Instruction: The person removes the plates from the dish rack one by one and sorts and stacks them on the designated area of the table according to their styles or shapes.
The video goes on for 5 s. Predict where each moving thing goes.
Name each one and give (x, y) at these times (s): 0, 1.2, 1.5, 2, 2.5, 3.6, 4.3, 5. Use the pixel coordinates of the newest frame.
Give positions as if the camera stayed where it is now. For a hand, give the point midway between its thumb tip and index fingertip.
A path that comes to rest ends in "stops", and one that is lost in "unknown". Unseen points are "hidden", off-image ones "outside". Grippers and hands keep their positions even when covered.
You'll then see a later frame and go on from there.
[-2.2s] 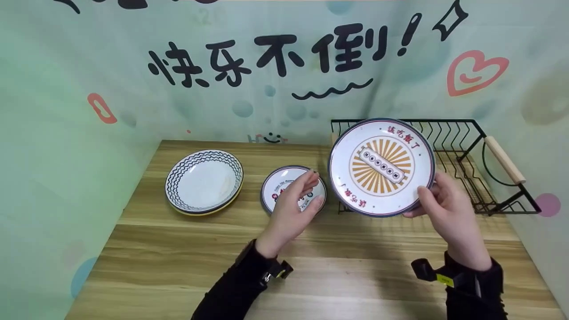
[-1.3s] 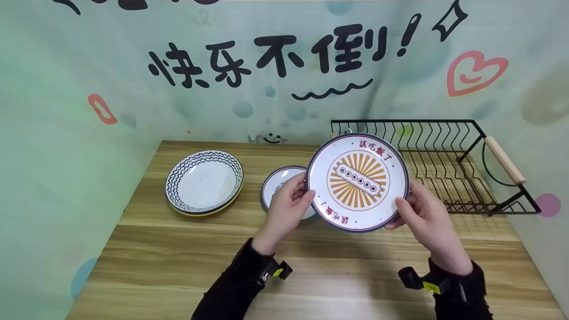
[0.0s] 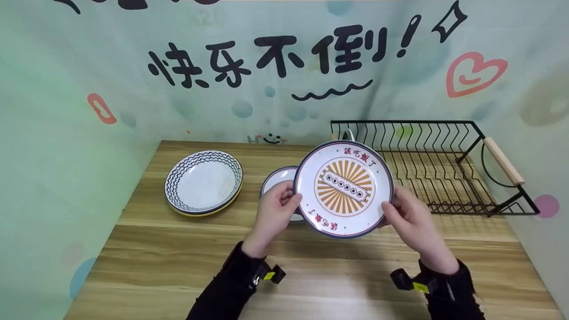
white plate with orange sunburst pattern: (343, 188) (319, 190) (312, 188) (296, 186) (287, 187) (288, 191) (288, 195) (288, 196)
left hand: (300, 185) (277, 185) (270, 185) (258, 185) (251, 186) (256, 189) stops
right hand: (378, 190) (373, 182) (374, 181) (378, 183) (380, 181) (380, 173) (379, 168) (376, 166)

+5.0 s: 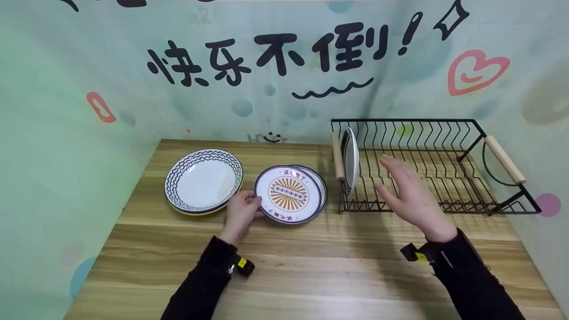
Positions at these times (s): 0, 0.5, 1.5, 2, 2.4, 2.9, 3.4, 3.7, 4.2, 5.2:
left hand: (258, 190) (260, 192) (265, 193) (265, 191) (266, 189) (275, 191) (282, 193) (284, 194) (287, 197) (290, 198)
right hand: (377, 165) (375, 162) (366, 157) (363, 152) (359, 151) (357, 151) (352, 151) (352, 153) (351, 157) (355, 145)

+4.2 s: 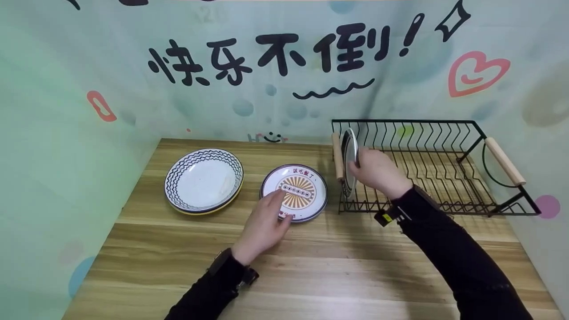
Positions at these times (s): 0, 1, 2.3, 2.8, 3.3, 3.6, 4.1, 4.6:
white plate with dark green and red rim: (349, 163) (352, 164) (384, 156) (390, 162) (381, 167) (372, 169) (360, 177) (350, 183)
left hand: (287, 197) (290, 198) (298, 187) (301, 181) (302, 175) stops
right hand: (352, 158) (356, 146) (407, 131) (422, 141) (417, 145) (408, 149) (394, 154) (385, 159)

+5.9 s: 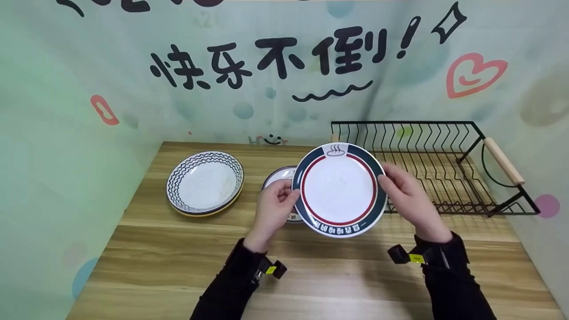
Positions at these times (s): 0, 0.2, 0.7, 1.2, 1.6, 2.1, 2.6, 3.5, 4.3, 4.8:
white plate with dark green and red rim: (340, 189) (337, 189) (327, 187) (315, 184) (306, 181) (295, 180) (289, 182) (288, 189) (287, 193) (288, 194)
left hand: (297, 183) (295, 182) (285, 181) (275, 180) (266, 179) (258, 178) (253, 181) (255, 187) (257, 189) (260, 190)
right hand: (373, 165) (372, 163) (376, 163) (377, 164) (383, 164) (386, 168) (390, 172) (397, 177) (405, 180) (412, 181)

